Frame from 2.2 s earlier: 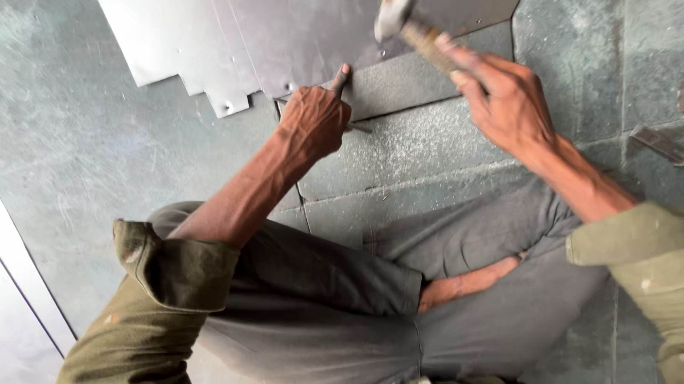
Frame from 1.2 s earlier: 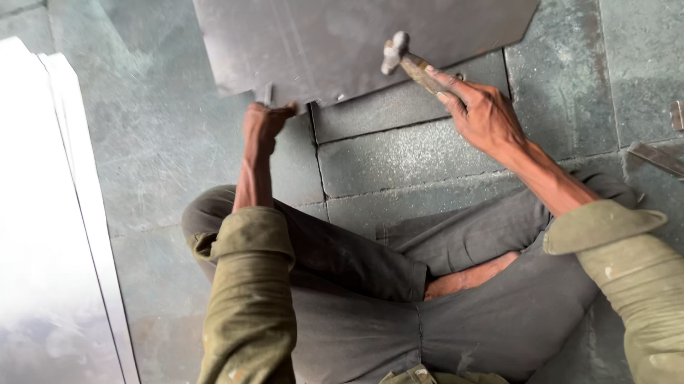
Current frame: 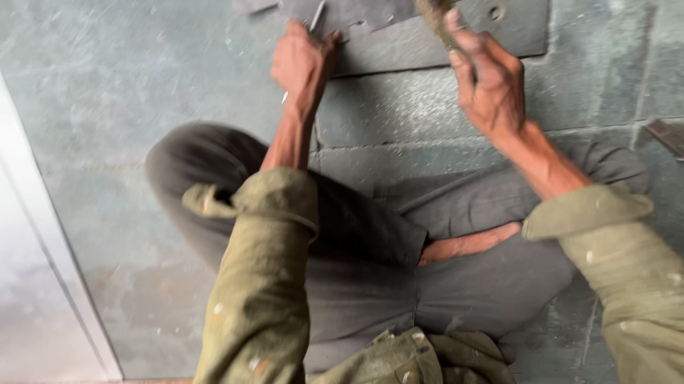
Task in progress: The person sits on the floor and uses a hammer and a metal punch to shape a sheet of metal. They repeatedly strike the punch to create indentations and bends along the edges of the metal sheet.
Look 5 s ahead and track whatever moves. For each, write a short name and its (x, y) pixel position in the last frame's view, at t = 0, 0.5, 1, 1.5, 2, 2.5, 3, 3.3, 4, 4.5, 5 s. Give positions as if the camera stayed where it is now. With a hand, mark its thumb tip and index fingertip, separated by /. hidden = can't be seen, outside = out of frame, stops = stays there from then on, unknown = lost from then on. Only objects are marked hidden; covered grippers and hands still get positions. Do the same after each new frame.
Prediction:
notched metal sheet: (342, 11) (339, 7) (382, 27) (395, 27) outside outside outside outside outside outside (468, 8)
wooden-handled ball-peen hammer: (449, 32) (447, 34) (414, 60) (405, 70) (419, 57) (464, 193) stops
long thin metal punch: (316, 19) (327, 21) (328, 40) (333, 40) (336, 24) (310, 38) (260, 11) outside outside outside (401, 60)
left hand: (337, 44)/(303, 51) (339, 33)/(314, 42) (345, 42)/(316, 43) (342, 54)/(306, 42) (349, 29)/(314, 26) (335, 41)/(342, 45) (279, 10)/(277, 32) (490, 57)/(506, 33) outside outside (409, 66)/(404, 81)
right hand: (451, 61)/(439, 32) (462, 58)/(454, 22) (433, 84)/(418, 59) (427, 90)/(409, 66) (436, 91)/(426, 59) (473, 116)/(465, 107) (466, 115)/(459, 106) (455, 133)/(451, 123) (520, 83)/(518, 70) (543, 50)/(514, 64) (511, 109)/(517, 95)

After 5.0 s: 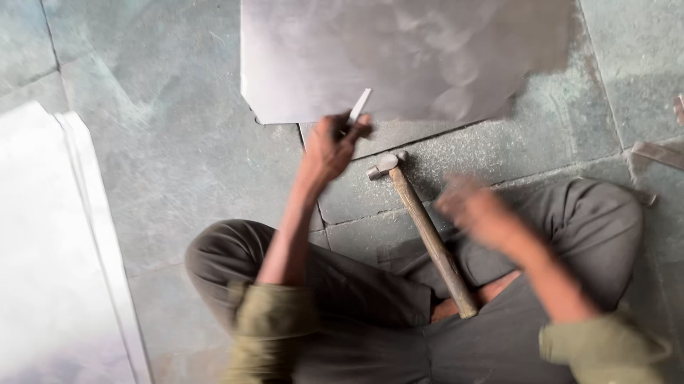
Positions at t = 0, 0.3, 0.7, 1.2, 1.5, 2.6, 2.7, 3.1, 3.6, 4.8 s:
notched metal sheet: (401, 55) (326, 68) (330, 60) (345, 62) (366, 54) (411, 39) (413, 36) (407, 50) (400, 57) (268, 30)
wooden-handled ball-peen hammer: (424, 226) (431, 210) (466, 86) (460, 71) (465, 67) (351, 48) (354, 51) (360, 65) (374, 71) (534, 42)
long thin metal punch: (357, 110) (335, 158) (293, 126) (237, 82) (255, 82) (390, 140) (392, 134) (389, 131) (387, 121) (64, 94)
left hand: (363, 114)/(366, 125) (338, 135)/(327, 125) (336, 152)/(329, 154) (260, 86)/(262, 102) (283, 87)/(286, 98) (408, 127)/(397, 145) (413, 123)/(397, 140) (413, 119)/(403, 132) (412, 109)/(403, 118) (79, 100)/(91, 129)
right hand: (462, 129)/(472, 114) (425, 185)/(430, 158) (486, 98)/(471, 62) (483, 90)/(473, 63) (480, 80)/(480, 50) (379, 51)/(365, 40) (390, 64)/(372, 45) (396, 76)/(373, 55) (407, 89)/(384, 69) (541, 68)/(555, 38)

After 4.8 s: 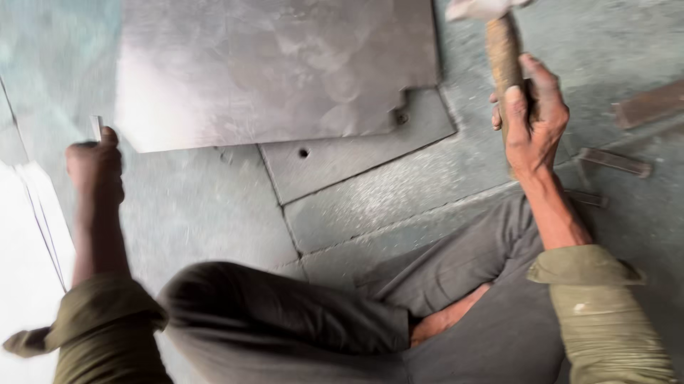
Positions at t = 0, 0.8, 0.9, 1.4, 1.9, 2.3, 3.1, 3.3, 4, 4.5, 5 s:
notched metal sheet: (273, 69) (270, 110) (270, 113) (270, 118) (265, 122) (246, 119) (357, 80) (357, 80) (357, 80) (226, 72) (229, 94)
wooden-handled ball-peen hammer: (506, 69) (331, 123) (331, 121) (348, 124) (374, 114) (382, 95) (461, 214) stops
long thin metal punch: (97, 130) (260, 164) (262, 169) (261, 165) (263, 169) (295, 185) (370, 223) (387, 241) (395, 217) stops
thick pointed steel punch: (586, 198) (586, 198) (586, 198) (586, 198) (586, 198) (586, 198) (586, 198) (565, 188) (460, 133) (298, 46) (299, 51)
left hand: (110, 135)/(118, 160) (278, 173)/(281, 166) (279, 174)/(283, 167) (276, 174)/(280, 162) (275, 174)/(280, 157) (271, 171)/(274, 156) (335, 246)/(333, 245) (347, 262)/(344, 266) (423, 152)/(413, 123) (289, 49)/(289, 39) (294, 51)/(302, 47)
right hand: (513, 91)/(522, 65) (348, 133)/(328, 123) (345, 139)/(325, 124) (360, 138)/(341, 125) (388, 130)/(372, 112) (401, 112)/(384, 97) (626, 175)/(646, 147) (607, 185)/(620, 157) (484, 142)/(485, 116) (384, 59)/(388, 37) (469, 139)/(489, 103)

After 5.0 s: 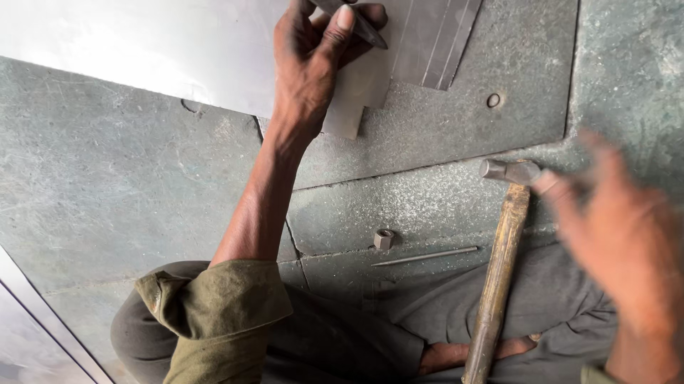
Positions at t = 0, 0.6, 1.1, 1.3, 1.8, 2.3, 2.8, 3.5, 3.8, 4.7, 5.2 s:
notched metal sheet: (224, 51) (224, 51) (224, 51) (223, 59) (267, 318) stops
wooden-handled ball-peen hammer: (499, 267) (683, 191) (497, 340) (497, 340) (488, 326) outside (666, 316) outside outside outside (673, 279)
thick pointed steel punch: (358, 23) (406, 38) (332, 35) (285, 34) (426, 101) (429, 102) (523, 138) outside outside stops
flat steel chisel: outside outside outside outside outside outside outside outside (670, 208) (419, 136) hidden
left hand: (345, 14)/outside (408, 49)/outside outside/(302, 3) outside (426, 57)/(430, 60) (438, 75)/(440, 73) (527, 161)/(500, 121) (583, 181)/(582, 162) outside (413, 107)/(410, 110) unknown
right hand: (554, 188)/(597, 144) (522, 157)/(569, 86) (502, 83)/(507, 56) (465, 51)/(471, 42) (453, 297)/(469, 243) (646, 270)/outside (621, 220)/(618, 171) outside outside (652, 232)/outside (657, 208)/(663, 203)

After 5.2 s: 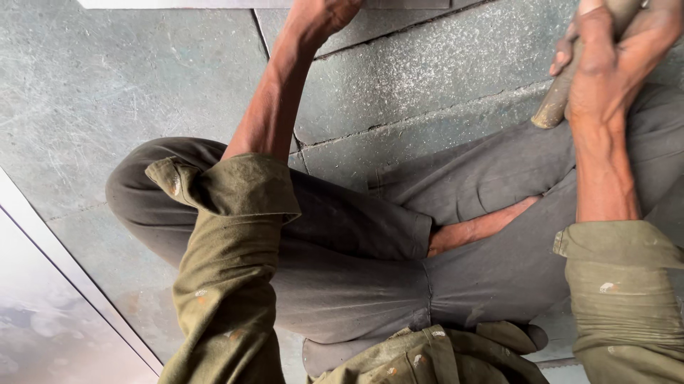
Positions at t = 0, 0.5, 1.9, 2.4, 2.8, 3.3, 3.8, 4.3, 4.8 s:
notched metal sheet: (235, 4) (235, 4) (235, 4) (235, 4) (235, 4) (235, 4) (235, 4) (235, 4) outside
wooden-handled ball-peen hammer: (598, 37) (627, 34) (548, 28) (543, 19) (536, 55) outside outside (683, 19) (683, 19)
flat steel chisel: hidden hidden outside outside (443, 97) stops
right hand: (589, 16)/(594, 13) (575, 34)/(578, 28) (544, 67)/(572, 42) (531, 50)/(562, 29) (546, 80)/(548, 75) (502, 20)/outside (503, 21)/outside (462, 223)/(450, 216) (652, 108)/(683, 77)

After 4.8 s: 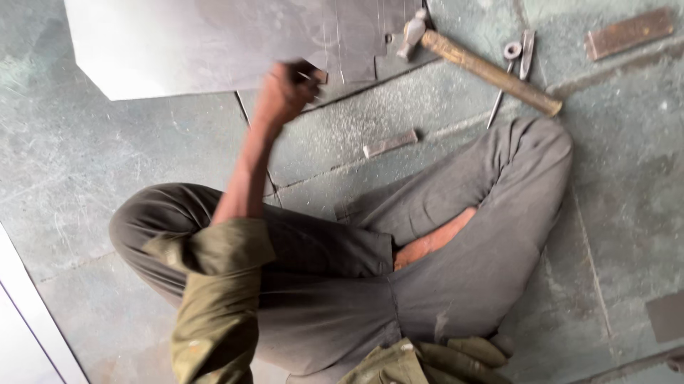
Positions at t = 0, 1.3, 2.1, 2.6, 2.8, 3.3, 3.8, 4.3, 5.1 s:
notched metal sheet: (230, 45) (224, 10) (219, 26) (230, 17) (230, 17) (226, 25) (208, 47) stops
wooden-handled ball-peen hammer: (481, 67) (481, 67) (481, 67) (481, 67) (481, 67) (481, 67) (481, 67) (532, 87) (575, 55)
long thin metal punch: (499, 98) (499, 98) (499, 98) (499, 98) (499, 98) (499, 98) (420, 66) (329, 28) (351, 27)
steel hex nut: (513, 50) (548, 32) (413, 63) (338, 80) (362, 41) (344, 34) (352, 49) (359, 64) (359, 64)
left hand: (321, 73)/(319, 78) (337, 51)/(349, 63) (335, 60)/(345, 76) (353, 62)/(345, 85) (367, 67)/(352, 82) (346, 71)/(356, 39) (391, 64)/(381, 39) (311, 8)/(317, 10) (354, 39)/(355, 35)
right hand: (538, 133)/(556, 109) (527, 48)/(528, 35) (528, 50)/(550, 48) (532, 13)/(543, 17) (516, 50)/(538, 44) (511, 50)/(527, 46) unknown

